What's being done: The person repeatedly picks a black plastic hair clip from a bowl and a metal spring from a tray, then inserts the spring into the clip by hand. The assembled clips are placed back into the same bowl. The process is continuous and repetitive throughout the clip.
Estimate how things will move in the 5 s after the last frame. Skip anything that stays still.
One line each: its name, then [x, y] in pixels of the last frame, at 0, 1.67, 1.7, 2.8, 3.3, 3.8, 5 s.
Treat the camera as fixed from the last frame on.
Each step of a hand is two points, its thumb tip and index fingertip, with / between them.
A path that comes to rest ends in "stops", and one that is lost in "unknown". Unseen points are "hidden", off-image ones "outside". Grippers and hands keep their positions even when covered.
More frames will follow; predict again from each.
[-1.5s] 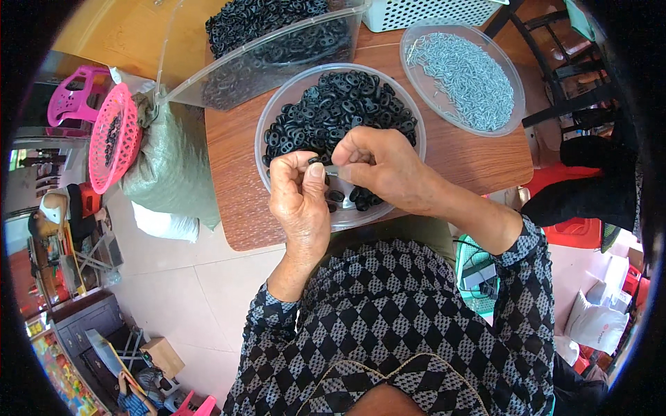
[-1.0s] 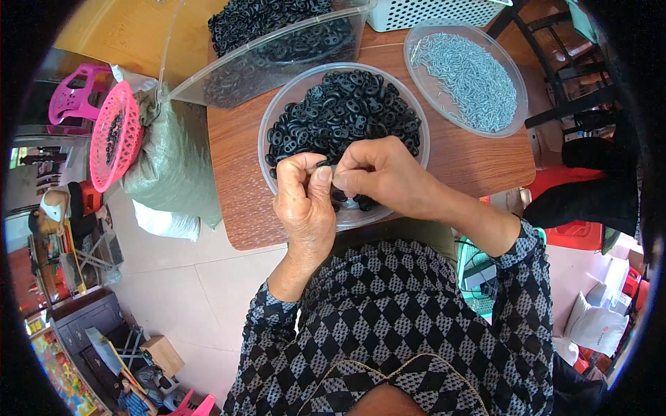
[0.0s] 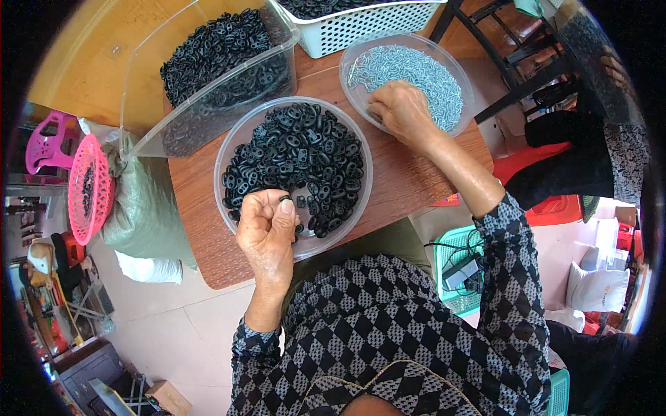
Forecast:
black plastic clip insert: [285, 199] [289, 198] [289, 198] [290, 202] [281, 197] [255, 191] [253, 207]
small metal spring: hidden [297, 197] [296, 197] [294, 199] [285, 197] [263, 190] [260, 204]
left hand: [287, 200]/[283, 197] [285, 198]/[290, 193] [285, 199]/[290, 193] [291, 204]/[293, 200] [277, 199]/[285, 197] [252, 193]/[256, 188] [250, 209]/[252, 200]
right hand: [376, 105]/[377, 101] [308, 196]/[308, 197] [308, 197]/[308, 197] [303, 203]/[313, 204] [296, 196]/[303, 199] [287, 191]/[284, 185] [299, 211]/[296, 202]

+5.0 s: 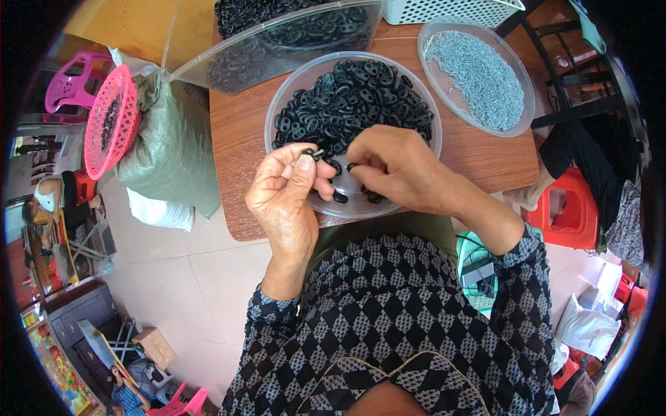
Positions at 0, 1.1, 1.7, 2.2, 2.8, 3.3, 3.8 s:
black plastic clip insert: [309, 154] [339, 147] [347, 146] [349, 145] [347, 146] [351, 145] [355, 150]
black plastic clip shell: [352, 167] [358, 135] [354, 134] [352, 138] [352, 142] [355, 141] [358, 146]
left hand: [306, 156]/[309, 147] [337, 149]/[334, 136] [343, 148]/[338, 136] [350, 148]/[341, 125] [350, 149]/[345, 125] [343, 146]/[342, 126] [352, 153]/[347, 128]
right hand: [357, 170]/[356, 160] [366, 136]/[355, 128] [366, 131]/[357, 126] [367, 138]/[362, 132] [366, 151]/[363, 141] [367, 156]/[364, 131] [367, 162]/[370, 135]

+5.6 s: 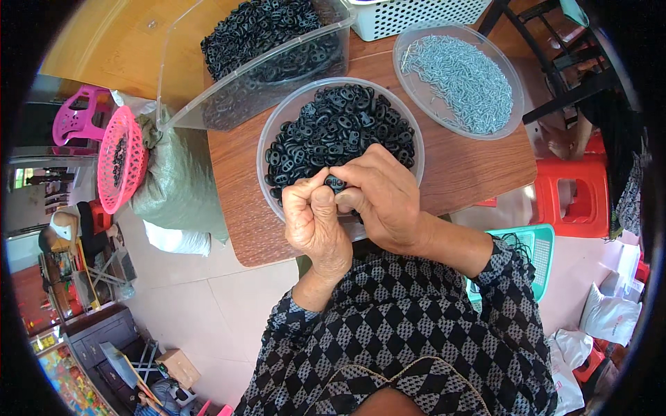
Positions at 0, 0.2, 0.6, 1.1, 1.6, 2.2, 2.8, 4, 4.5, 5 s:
left hand: [326, 190]/[324, 181] [327, 185]/[326, 180] [322, 175]/[328, 170] [334, 187]/[330, 163] [330, 182]/[339, 166] [310, 170]/[306, 153] [349, 204]/[356, 191] [312, 187]/[316, 183] [371, 208]/[374, 191] [374, 208]/[370, 202]
right hand: [342, 195]/[344, 175] [331, 189]/[331, 167] [343, 192]/[343, 167] [342, 202]/[348, 172] [348, 192]/[352, 177] [387, 103]/[391, 98] [431, 26]/[432, 21] [417, 86]/[423, 87] [384, 199]/[382, 197] [380, 201]/[380, 204]

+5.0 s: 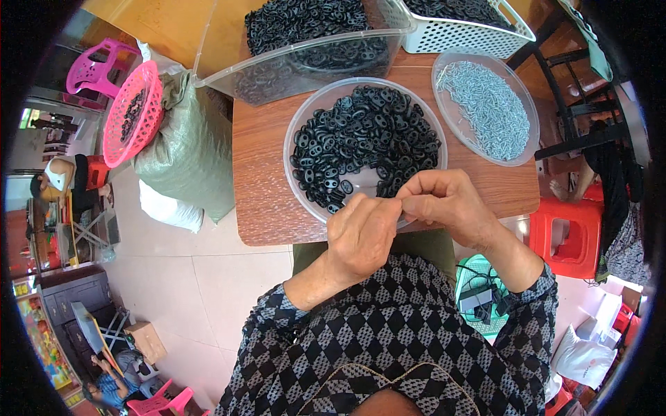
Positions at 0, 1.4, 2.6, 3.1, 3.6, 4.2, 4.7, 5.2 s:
black plastic clip insert: hidden hidden [364, 180] [364, 181] [364, 185] [362, 178] [364, 179] [347, 160]
small metal spring: hidden hidden [372, 178] [373, 182] [371, 184] [368, 180] [369, 178] [354, 158]
left hand: [395, 208]/[395, 200] [386, 185]/[385, 179] [367, 182]/[364, 161] [364, 183]/[365, 163] [361, 184]/[368, 168] [362, 180]/[365, 163] [363, 183]/[364, 163] [347, 161]/[344, 148]
right hand: [404, 200]/[401, 204] [399, 181]/[397, 186] [382, 178]/[381, 181] [384, 179]/[382, 182] [378, 186]/[381, 188] [379, 183]/[377, 181] [378, 181]/[382, 179] [367, 161]/[369, 162]

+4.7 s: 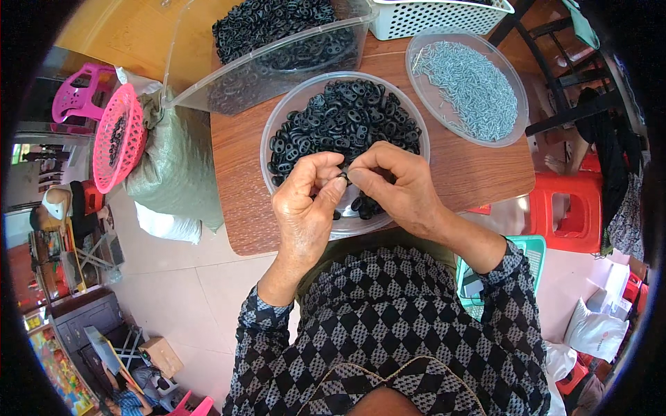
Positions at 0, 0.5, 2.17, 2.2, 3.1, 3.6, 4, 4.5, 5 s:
black plastic clip insert: [342, 177] [321, 160] [305, 167] [305, 167] [311, 166] [321, 166] stops
small metal spring: [347, 176] [328, 158] [306, 161] [306, 160] [312, 160] [324, 158] [331, 163] hidden hidden
left hand: [342, 181]/[340, 161] [321, 162]/[318, 149] [299, 163]/[299, 157] [297, 162]/[297, 157] [304, 162]/[305, 153] [315, 160]/[314, 153] [317, 165]/[319, 154] [323, 165]/[319, 150] [323, 165]/[318, 144]
right hand: [356, 177]/[361, 175] [341, 159]/[344, 159] [351, 137]/[349, 131] [351, 138]/[348, 132] [335, 150]/[342, 144] [346, 148]/[335, 140] [346, 154]/[334, 146] [341, 156]/[334, 152] [341, 155]/[337, 153]

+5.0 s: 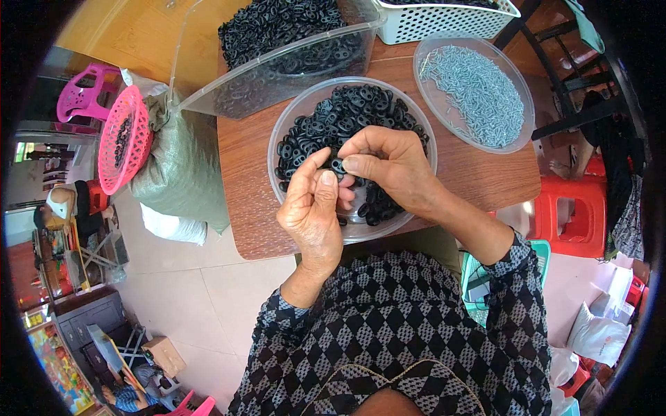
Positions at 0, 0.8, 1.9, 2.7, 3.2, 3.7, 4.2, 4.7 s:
black plastic clip insert: [334, 173] [341, 172] [344, 178] [343, 180] stops
black plastic clip shell: [338, 165] [344, 165] [346, 174] [346, 175] [341, 176] stops
left hand: [332, 172]/[326, 151] [338, 172]/[332, 154] [342, 179]/[337, 160] [342, 181]/[337, 157] [338, 185]/[332, 165] [337, 188]/[330, 169] stops
right hand: [349, 162]/[345, 160] [352, 181]/[351, 157] [355, 188]/[353, 168] [353, 194]/[352, 169] stops

